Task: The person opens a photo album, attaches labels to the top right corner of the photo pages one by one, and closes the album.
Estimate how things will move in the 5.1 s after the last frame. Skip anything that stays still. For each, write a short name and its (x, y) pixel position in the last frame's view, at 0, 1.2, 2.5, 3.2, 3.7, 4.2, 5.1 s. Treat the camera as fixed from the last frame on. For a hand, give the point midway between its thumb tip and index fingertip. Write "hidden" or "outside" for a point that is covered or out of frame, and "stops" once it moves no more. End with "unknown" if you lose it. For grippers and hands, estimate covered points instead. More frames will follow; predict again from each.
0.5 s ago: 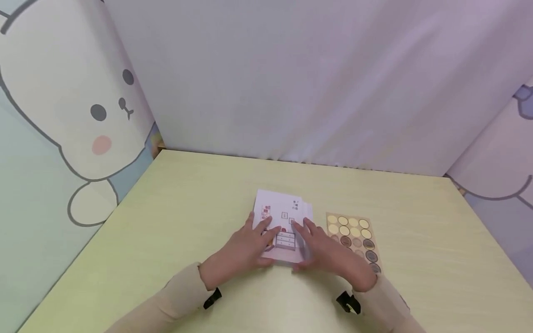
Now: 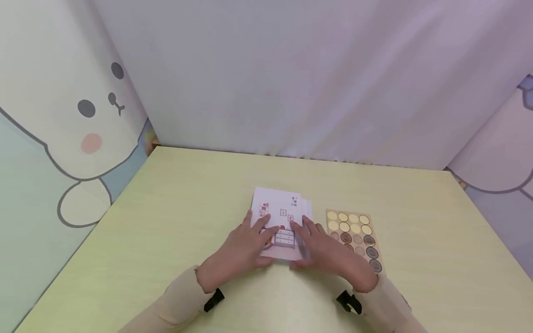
white photo album: (281, 225) (280, 222) (267, 221) (256, 221) (252, 222) stops
left hand: (276, 247) (275, 239) (222, 204) (206, 216) (208, 231) (209, 238) (240, 242)
right hand: (293, 247) (304, 231) (293, 246) stops

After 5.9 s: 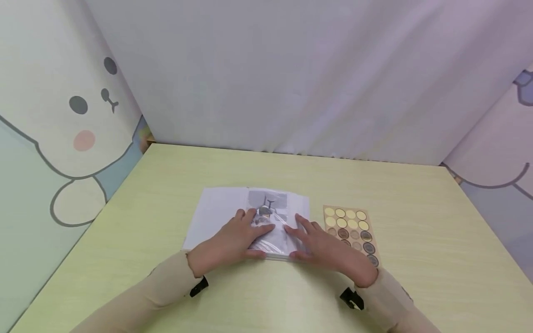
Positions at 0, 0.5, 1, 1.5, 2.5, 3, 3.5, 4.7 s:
white photo album: (249, 223) (252, 227) (257, 231) stops
round tan sticker: (331, 232) (331, 232) (331, 232) (331, 232) (332, 231) (334, 224) (308, 209) (287, 203)
left hand: (270, 244) (273, 245) (281, 250) stops
right hand: (289, 243) (303, 237) (336, 231) (335, 232) (337, 230) (337, 225) (313, 208) (291, 202)

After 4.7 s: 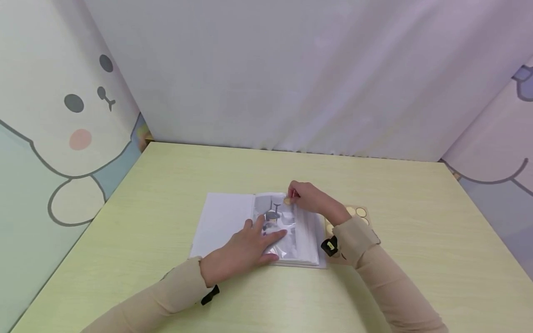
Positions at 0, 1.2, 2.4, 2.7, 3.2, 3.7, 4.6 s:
right hand: (291, 200) (287, 208) (298, 205) (297, 223) (294, 245) (293, 250) (290, 245)

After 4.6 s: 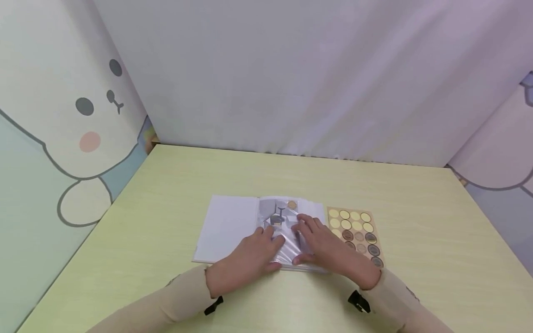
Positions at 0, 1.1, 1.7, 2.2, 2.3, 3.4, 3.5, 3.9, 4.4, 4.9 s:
left hand: (280, 258) (281, 251) (255, 231) (222, 235) (220, 237) (216, 247) (220, 249) (249, 244) (275, 246) (280, 251)
right hand: (294, 249) (305, 244) stops

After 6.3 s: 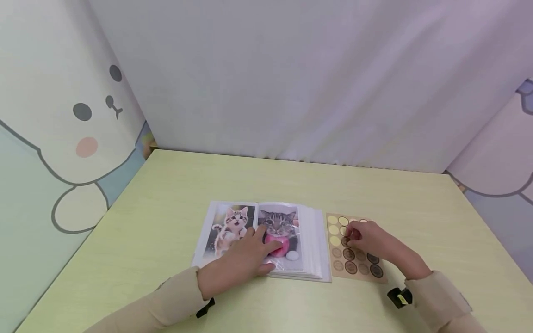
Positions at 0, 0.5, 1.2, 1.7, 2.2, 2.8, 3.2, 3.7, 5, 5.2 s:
round brown sticker: (346, 241) (346, 241) (346, 239) (342, 232) (319, 216) (270, 202) (251, 205) (249, 209) stops
right hand: (350, 245) (350, 243) (349, 239) (346, 231) (323, 216) (270, 204) (252, 205) (249, 207) (250, 213) (249, 213)

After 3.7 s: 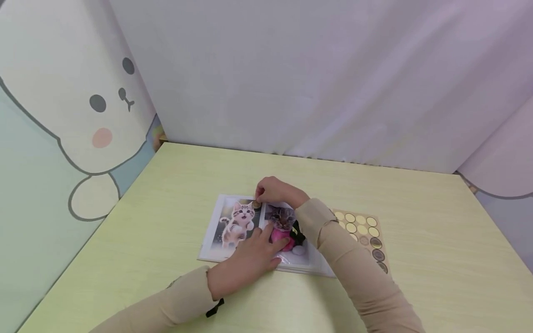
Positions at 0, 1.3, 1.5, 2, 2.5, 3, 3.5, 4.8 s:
right hand: (256, 202) (257, 208) (256, 207) (258, 202) (295, 187) (338, 196) (356, 215) (368, 241)

